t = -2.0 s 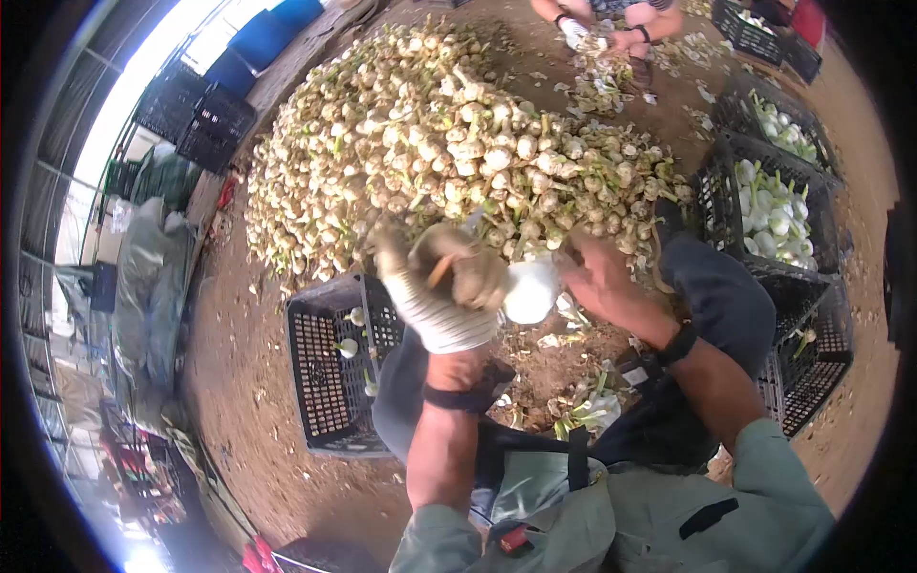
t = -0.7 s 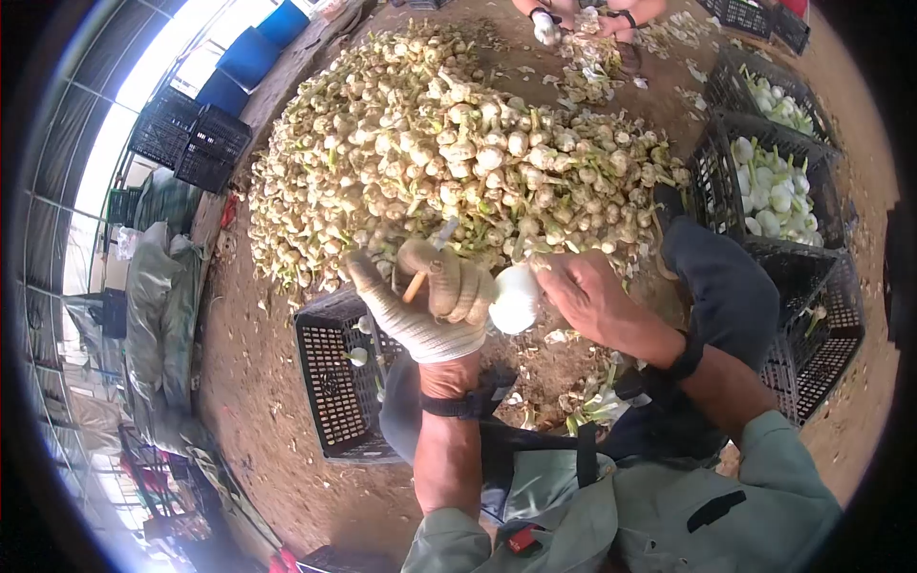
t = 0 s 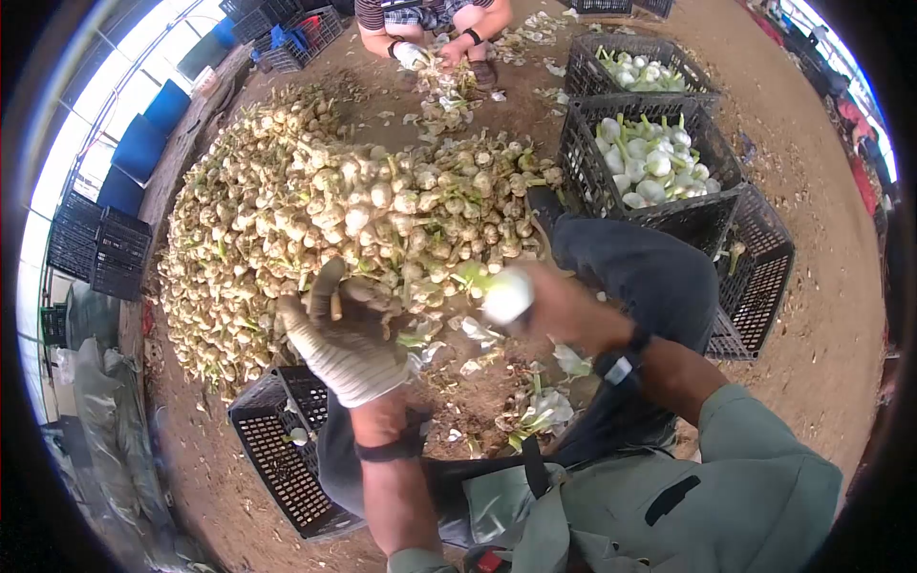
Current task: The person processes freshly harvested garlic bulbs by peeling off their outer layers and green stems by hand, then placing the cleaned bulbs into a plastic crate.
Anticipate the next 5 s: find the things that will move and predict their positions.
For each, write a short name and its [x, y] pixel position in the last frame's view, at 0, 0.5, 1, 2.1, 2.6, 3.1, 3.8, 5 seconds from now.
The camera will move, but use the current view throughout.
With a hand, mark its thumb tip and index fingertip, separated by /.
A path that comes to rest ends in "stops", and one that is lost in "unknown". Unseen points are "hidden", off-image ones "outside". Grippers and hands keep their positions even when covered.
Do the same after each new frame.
cigarette: [337, 298] [638, 532] [606, 417] [646, 491] stops
garlic bulb with green stem: hidden hidden hidden [386, 293] [386, 307] [380, 311] [388, 318] [417, 364]
left hand: [280, 298]/[339, 271] [349, 509]/[533, 416] [283, 437]/[356, 380] [404, 308]/[382, 275] [411, 317]/[365, 301] [401, 313]/[362, 305] [395, 327]/[378, 300] [358, 417]/[401, 385]
right hand: [504, 301]/[493, 281] [497, 244]/[499, 247] [448, 283]/[452, 265] [412, 282]/[407, 274] [397, 287]/[393, 289] [386, 287]/[389, 294] [390, 294]/[405, 308] [428, 331]/[427, 299]

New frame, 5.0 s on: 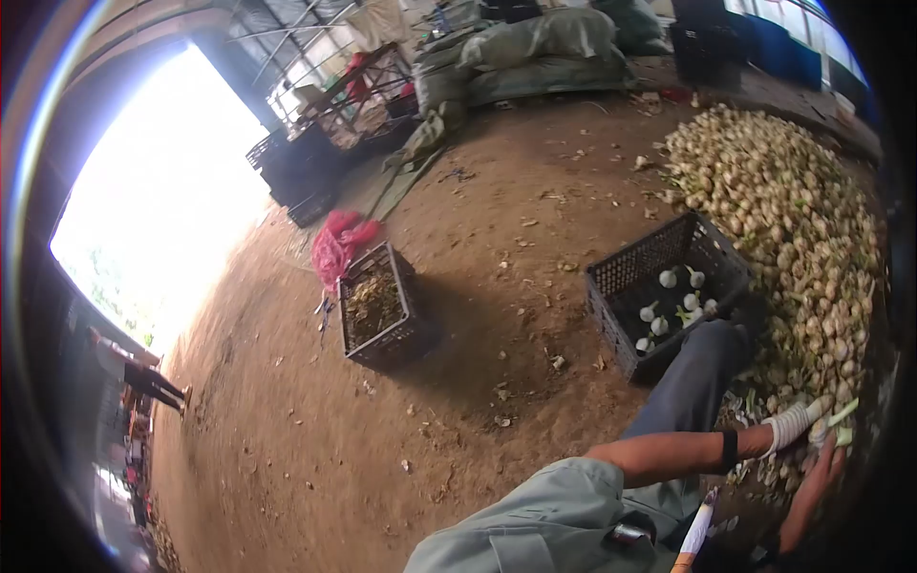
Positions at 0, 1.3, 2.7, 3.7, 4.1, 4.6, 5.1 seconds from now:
garlic bulb with green stem: [824, 431] [850, 390] [835, 424] [832, 422] [827, 429] [817, 435] [828, 419]
left hand: [823, 395]/[819, 421] [868, 379]/[859, 395] [848, 402]/[848, 405] [841, 402]/[839, 408] [836, 424]/[837, 421] [819, 421]/[820, 416] [828, 408]/[831, 403]
right hand: [835, 436]/[838, 431] [842, 414]/[848, 409] [838, 433]/[841, 429] [838, 433]/[842, 432] [826, 446]/[831, 443] [825, 445]/[828, 450] [842, 429]/[836, 429]

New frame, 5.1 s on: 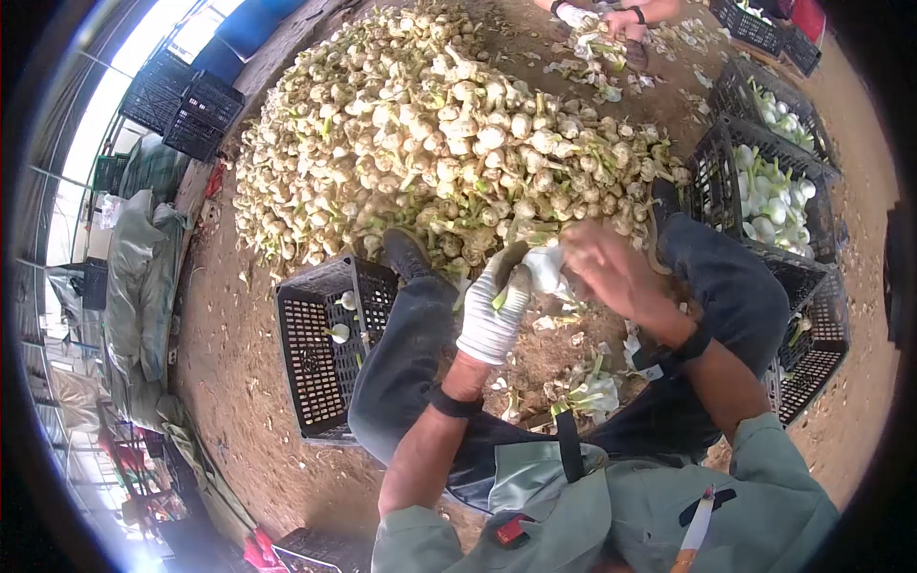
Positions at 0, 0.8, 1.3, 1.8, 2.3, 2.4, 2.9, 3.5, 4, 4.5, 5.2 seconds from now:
garlic bulb with green stem: [540, 269] [508, 306] [462, 312] [410, 332] hidden hidden hidden hidden hidden hidden hidden
large garlic bulb with green stem: hidden hidden hidden hidden hidden hidden hidden hidden [465, 233] [521, 226] [563, 230]
left hand: [522, 266]/[523, 244] [474, 285]/[481, 278] [419, 272]/[425, 269] [364, 292]/[369, 286] [286, 256]/[301, 240] [330, 233]/[348, 220] [338, 246]/[365, 238] [353, 237]/[374, 234] [358, 240]/[362, 223] [541, 245]/[497, 187] [577, 249]/[550, 196]
right hand: [571, 249]/[566, 249] [525, 288]/[527, 293] [514, 315]/[507, 289] [498, 401]/[496, 392] [537, 248]/[541, 229] [537, 238]/[542, 219] [510, 282]/[495, 275] [461, 237]/[453, 222] [476, 201]/[489, 213] [557, 195]/[562, 205] [575, 200]/[584, 228]

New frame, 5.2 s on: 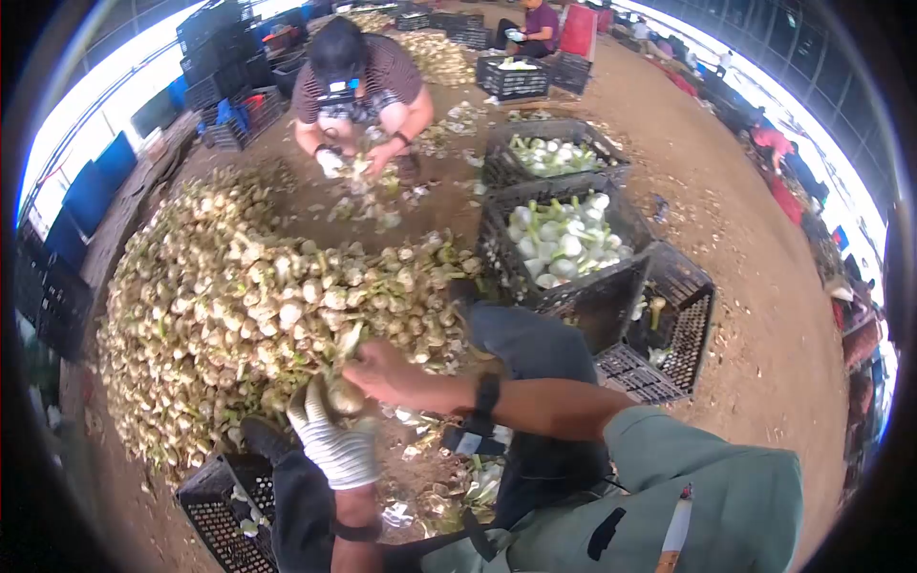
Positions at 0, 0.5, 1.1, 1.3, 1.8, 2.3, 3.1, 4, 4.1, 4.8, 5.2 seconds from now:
large garlic bulb with green stem: [345, 391] [323, 408] [324, 407] [328, 405] [325, 407] [322, 410] [317, 407] [312, 422] [321, 423] [328, 430] [332, 429]
left hand: [366, 400]/[320, 372] [285, 399]/[324, 384] [278, 396]/[321, 377] [288, 404]/[302, 377] [276, 395]/[313, 381] [277, 399]/[319, 388] [316, 392]/[302, 372] [258, 413]/[286, 384] [275, 412]/[299, 387] [262, 403]/[309, 402] [267, 399]/[309, 404]
right hand: [346, 362]/[363, 382] [347, 376]/[359, 386] [337, 385]/[339, 386] [337, 388]/[341, 386] [336, 387]/[332, 382] [337, 388]/[346, 392] [339, 406]/[334, 404] [325, 401]/[328, 409] [330, 407]/[336, 415] [349, 420]/[355, 408] [361, 426]/[364, 410]

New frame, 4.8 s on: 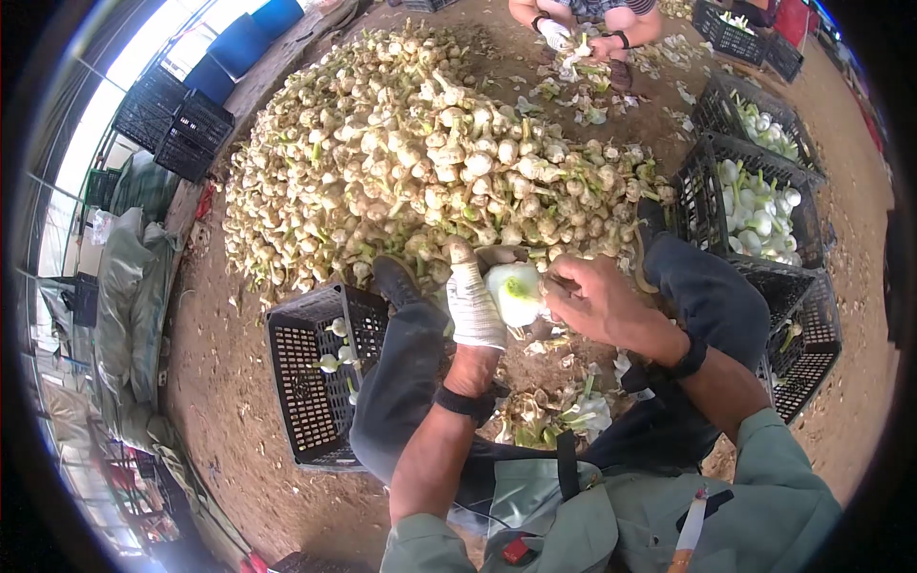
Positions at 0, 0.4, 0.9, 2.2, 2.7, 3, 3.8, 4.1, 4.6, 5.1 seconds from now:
cigarette: [691, 530] [691, 530] [691, 530] [691, 530] [691, 530] [691, 530] [691, 530] [691, 530] [691, 530] [672, 508]
large garlic bulb with green stem: [514, 294] [516, 295] [510, 298] [502, 288] [527, 284] [509, 291] [446, 282] [484, 290] [744, 211] hidden
left hand: [449, 239]/[501, 256] [456, 236]/[499, 258] [442, 239]/[495, 260] [465, 260]/[477, 250] [496, 250]/[510, 248] [472, 263]/[486, 254] [386, 243]/[406, 257] [431, 242]/[454, 241] [642, 321]/[642, 282] [428, 517]/[661, 480]
right hand: [546, 291]/[554, 280] [549, 303]/[559, 286] [545, 291]/[552, 282] [549, 275]/[560, 269] [559, 256]/[565, 251] [542, 270]/[548, 272] [548, 301]/[551, 295] [538, 289]/[522, 282] [759, 210]/[736, 206] [580, 302]/[581, 306]

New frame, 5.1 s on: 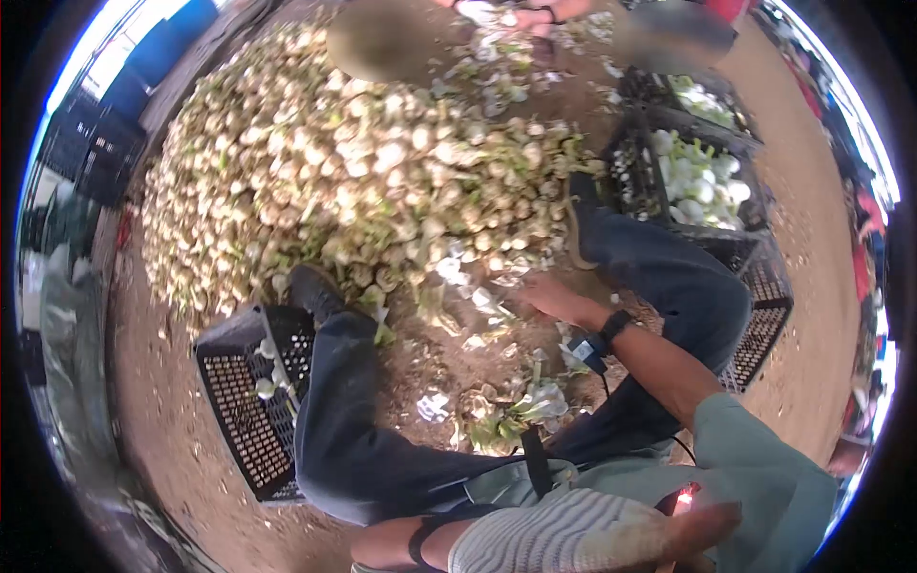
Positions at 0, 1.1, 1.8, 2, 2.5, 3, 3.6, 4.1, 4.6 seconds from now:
cigarette: [676, 524] [372, 343] [382, 232] [388, 192] [400, 202] [419, 199] hidden hidden hidden
garlic bulb with green stem: hidden [459, 260] [445, 262] [465, 251] [464, 262] [472, 257] [430, 271] [425, 275] [448, 273]
left hand: outside/[674, 525] [299, 353]/[334, 312] [363, 208]/[398, 188] [417, 201]/[420, 179] [454, 224]/[442, 193] [485, 232]/[460, 201] [362, 210]/[396, 198] [351, 217]/[392, 202] [386, 223]/[416, 203]
right hand: [518, 292]/[519, 296] [453, 235]/[467, 239] [489, 248]/[476, 247] [496, 242]/[481, 254] [488, 240]/[480, 266] [485, 236]/[475, 259] [479, 252]/[470, 271] stops

